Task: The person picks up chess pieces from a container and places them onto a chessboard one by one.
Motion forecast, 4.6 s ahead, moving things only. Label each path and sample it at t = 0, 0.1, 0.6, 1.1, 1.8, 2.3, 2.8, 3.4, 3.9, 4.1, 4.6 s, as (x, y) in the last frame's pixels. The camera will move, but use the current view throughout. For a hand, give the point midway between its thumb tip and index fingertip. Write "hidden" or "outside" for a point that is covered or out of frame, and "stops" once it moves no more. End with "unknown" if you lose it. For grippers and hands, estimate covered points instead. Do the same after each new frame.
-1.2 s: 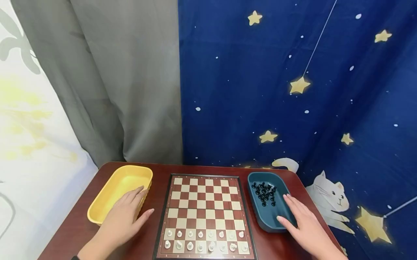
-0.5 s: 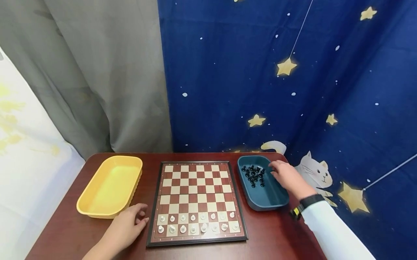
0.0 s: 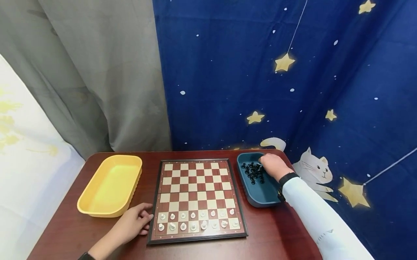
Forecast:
black chess rook: hidden hidden (262, 161) (262, 157) (213, 152) (183, 156) (166, 157) (167, 163) stops
right hand: (266, 166) (266, 166) (268, 166) (265, 159) (216, 151) (185, 154) (168, 156) (170, 163) (170, 161) (175, 160) (210, 157)

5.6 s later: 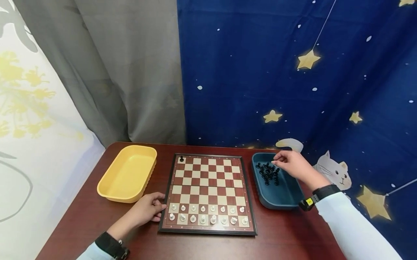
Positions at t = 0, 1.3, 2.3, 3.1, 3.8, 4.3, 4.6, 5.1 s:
black chess knight: hidden (274, 162) (277, 155) (235, 147) (190, 150) (187, 156) (189, 159) (189, 159)
right hand: (276, 162) (277, 166) (279, 158) (238, 147) (194, 150) (191, 156) stops

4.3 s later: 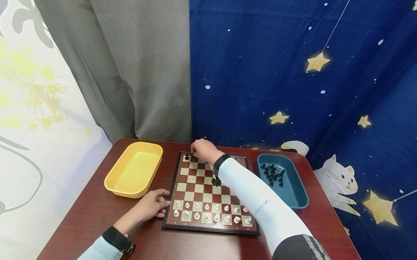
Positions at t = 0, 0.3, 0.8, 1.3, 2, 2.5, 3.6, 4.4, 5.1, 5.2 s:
black chess bishop: hidden hidden hidden hidden hidden hidden (273, 164) (269, 156) (218, 150) (214, 150)
right hand: (196, 154) (197, 156) (197, 157) (207, 152) (273, 149) (278, 158) (276, 165) (272, 154) (221, 148) (216, 147)

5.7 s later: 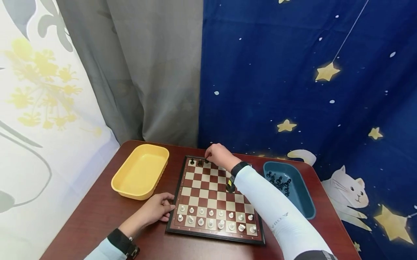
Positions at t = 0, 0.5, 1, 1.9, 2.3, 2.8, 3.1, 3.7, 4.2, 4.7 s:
black chess queen: hidden hidden hidden hidden hidden hidden (281, 178) (280, 178) (278, 170) (250, 160)
right hand: (209, 158) (209, 162) (212, 160) (265, 164) (284, 166) (288, 173) (285, 176) (283, 177) (282, 168) (252, 159)

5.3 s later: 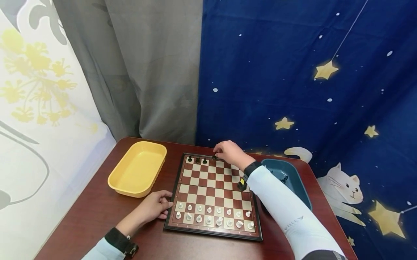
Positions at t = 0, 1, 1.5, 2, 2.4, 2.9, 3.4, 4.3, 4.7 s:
black chess king: hidden hidden hidden hidden (285, 179) (285, 179) (285, 179) (283, 174) (278, 170)
right hand: (218, 154) (214, 159) (229, 158) (275, 163) (290, 167) (292, 174) (289, 177) (288, 171) (283, 168)

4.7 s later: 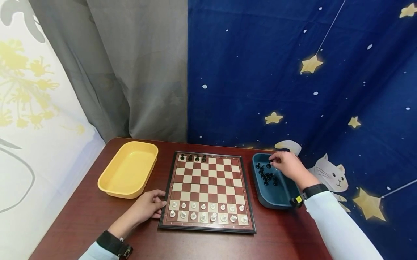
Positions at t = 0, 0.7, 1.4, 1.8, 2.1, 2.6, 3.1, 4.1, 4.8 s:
black chess king: (269, 164) (239, 154) (214, 157) stops
right hand: (274, 162) (242, 153) (217, 155) (216, 158) (216, 158) (248, 159) (275, 164) (268, 169) (264, 172)

